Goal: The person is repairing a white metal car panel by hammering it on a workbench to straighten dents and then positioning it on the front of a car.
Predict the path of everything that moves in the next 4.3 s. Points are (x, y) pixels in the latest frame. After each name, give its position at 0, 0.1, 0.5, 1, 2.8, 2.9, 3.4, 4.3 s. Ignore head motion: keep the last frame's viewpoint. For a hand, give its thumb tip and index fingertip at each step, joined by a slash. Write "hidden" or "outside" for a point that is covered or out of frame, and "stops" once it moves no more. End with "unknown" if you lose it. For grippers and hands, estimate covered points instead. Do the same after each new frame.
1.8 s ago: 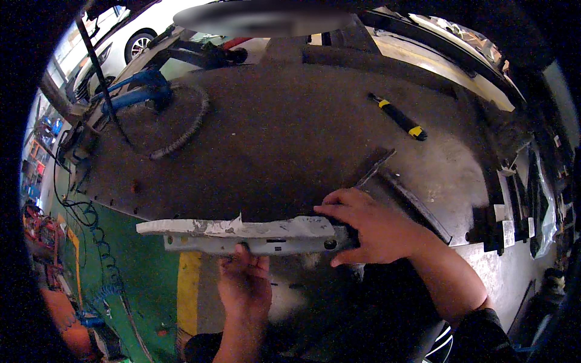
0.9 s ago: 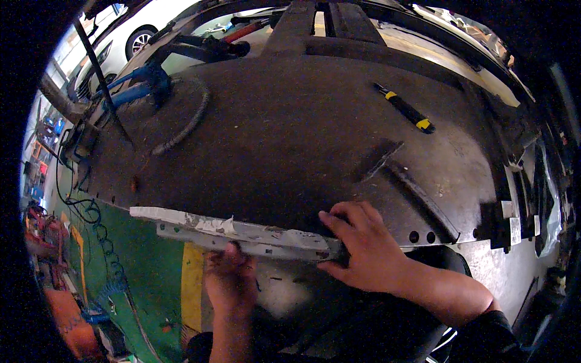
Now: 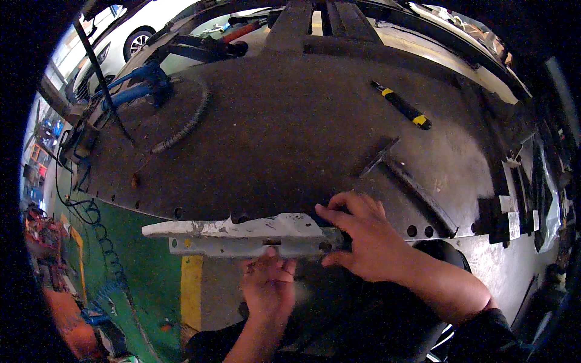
white metal car panel: (247, 237) (248, 238) (256, 250) (250, 238) (241, 229) stops
dark metal hammer: (409, 184) (409, 184) (409, 184) (409, 184) (362, 258) (363, 256) (358, 256) (350, 259)
left hand: (270, 257)/(257, 244) (277, 255)/(266, 242) (297, 253)/(302, 243) (304, 247)/(295, 241) (307, 241)/(299, 239) (306, 241)/(298, 239) (305, 240)/(297, 237) (291, 239)/(296, 244)
right hand: (330, 260)/(323, 208) (330, 260)/(322, 208) (332, 258)/(325, 210) (411, 196)/(420, 165) (377, 290)/(379, 261) (380, 290)/(381, 257) (374, 290)/(375, 259) (371, 292)/(367, 261)

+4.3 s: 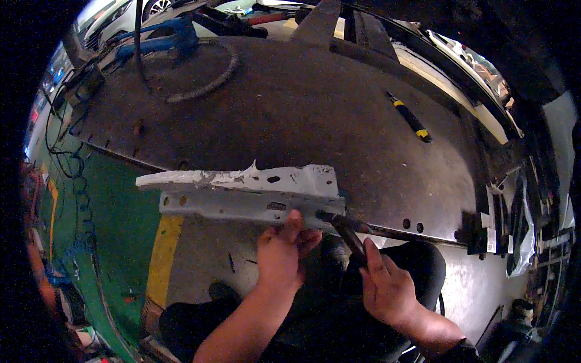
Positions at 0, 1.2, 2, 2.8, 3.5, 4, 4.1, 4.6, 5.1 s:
white metal car panel: (247, 195) (246, 194) (246, 193) (246, 201) (163, 206) (167, 195) (169, 206) (209, 121) (214, 130)
dark metal hammer: (352, 240) (383, 258) (365, 239) (411, 173) (417, 182) stops
left hand: (296, 212)/(298, 220) (295, 213)/(299, 219) (294, 213)/(295, 215) (273, 220)/(281, 214) (222, 233)/(224, 210) (276, 238)/(265, 235) (287, 257)/(265, 242) (199, 214)/(194, 185) (208, 215)/(210, 183)
right hand: (367, 275)/(371, 241) (378, 282)/(387, 256) (375, 271)/(378, 240) (408, 196)/(418, 177) (340, 221)/(345, 178) (302, 238)/(297, 207) (320, 227)/(315, 199) (303, 273)/(292, 254) (313, 305)/(294, 273)

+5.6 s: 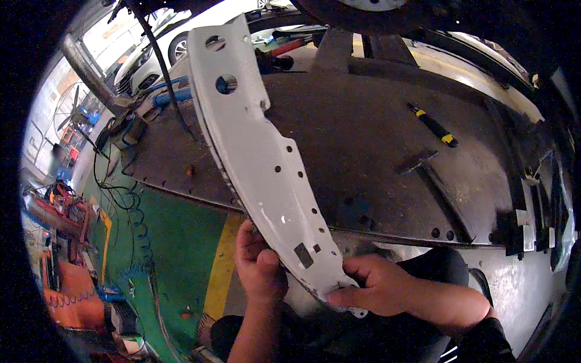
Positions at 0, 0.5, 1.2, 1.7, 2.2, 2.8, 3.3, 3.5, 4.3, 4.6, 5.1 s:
white metal car panel: (261, 174) (303, 171) (327, 174) (336, 183) (358, 176) (367, 173) (371, 173) (379, 175) (268, 205) (255, 212) (310, 217)
left hand: (266, 255)/(257, 216) (305, 248)/(277, 221) (327, 256)/(286, 222) (372, 296)/(355, 238) (389, 322)/(381, 278) (387, 347)/(389, 297) (395, 336)/(399, 295) (382, 315)/(367, 267) (347, 297)/(320, 253) (334, 294)/(304, 254) (346, 300)/(326, 252)
right hand: (328, 298)/(319, 284) (345, 259)/(329, 256) (359, 230)/(342, 240) (373, 216)/(350, 228) (390, 210)/(369, 220) (396, 210)/(379, 224) (399, 208)/(379, 210) (392, 219)/(376, 215) (436, 313)/(443, 260) (454, 242)/(433, 187) (406, 241)/(408, 220)

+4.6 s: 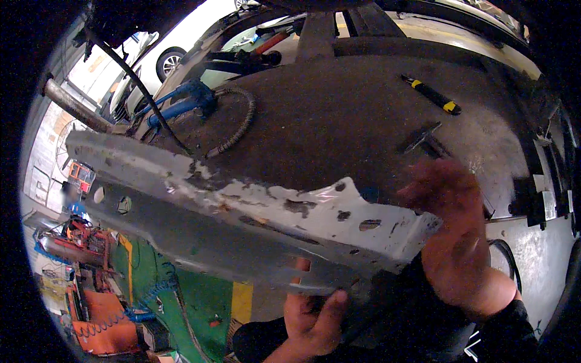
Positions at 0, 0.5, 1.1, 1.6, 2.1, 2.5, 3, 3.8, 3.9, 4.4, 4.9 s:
white metal car panel: (250, 218) (302, 218) (284, 235) (281, 224) (298, 210) (298, 212) (298, 206) stops
dark metal hammer: (438, 153) (438, 153) (438, 153) (438, 153) (440, 156) (402, 215) (413, 223) (377, 222) (373, 219) (384, 216) (383, 223)
left hand: (342, 295)/(309, 254) (351, 304)/(331, 250) (257, 252)/(259, 236) (252, 234)/(258, 225) (271, 223)/(275, 218) (279, 224)/(273, 217) (280, 219)/(280, 211) (285, 219)/(280, 213) stops
right hand: (468, 234)/(438, 165) (415, 231)/(415, 207) (404, 176)/(403, 168) (451, 171)/(461, 146) (454, 172)/(459, 153) (425, 242)/(424, 213) (427, 249)/(430, 226) (405, 245)/(405, 217) (407, 240)/(406, 212) (406, 240)/(407, 211) (408, 245)/(410, 217)

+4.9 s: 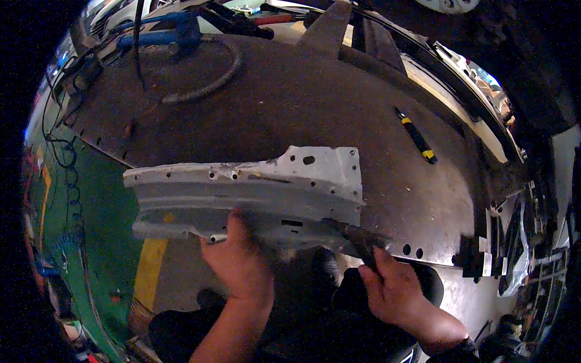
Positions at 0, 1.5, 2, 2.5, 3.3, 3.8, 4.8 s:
white metal car panel: (251, 200) (251, 202) (221, 206) (140, 312) (117, 285) (158, 224) (185, 218)
dark metal hammer: (364, 249) (360, 253) (416, 200) (413, 192) (414, 202) stops
left hand: (237, 211)/(225, 202) (236, 212)/(223, 202) (179, 224)/(183, 202) (97, 238)/(90, 222) (109, 230)/(125, 201) (103, 276)/(125, 211) (118, 259)/(142, 214)
right hand: (365, 272)/(373, 246) (360, 271)/(365, 249) (417, 213)/(424, 191) (407, 202)/(410, 183) (271, 359)/(237, 307) (311, 316)/(295, 280) (310, 303)/(304, 260)

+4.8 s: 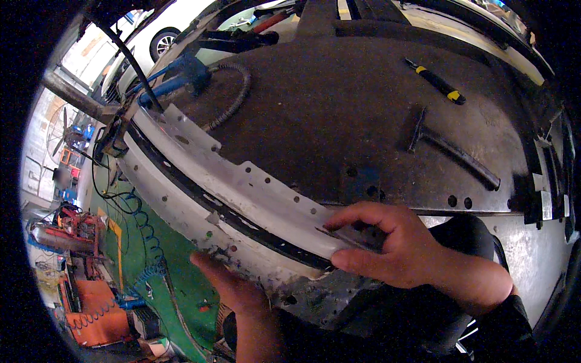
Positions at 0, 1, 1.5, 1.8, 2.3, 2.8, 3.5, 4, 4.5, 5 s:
white metal car panel: (231, 213) (231, 208) (241, 219) (234, 238) (233, 252) (238, 277) (257, 277) (236, 228) (234, 227) (244, 235)
left hand: (187, 255)/(205, 221) (291, 268)/(274, 224) (269, 249)/(257, 224) (272, 246)/(263, 222) (272, 254)/(266, 227) (283, 256)/(280, 227) (309, 252)/(311, 218) (280, 250)/(263, 223) (245, 253)/(253, 226) (257, 272)/(273, 229)
right hand: (340, 265)/(335, 228) (358, 257)/(350, 222) (422, 184)/(421, 167) (361, 257)/(361, 234) (363, 255)/(374, 242) (370, 232)/(380, 226) (379, 230)/(389, 221) (356, 324)/(353, 315) (366, 274)/(359, 260) (365, 239)/(348, 209)

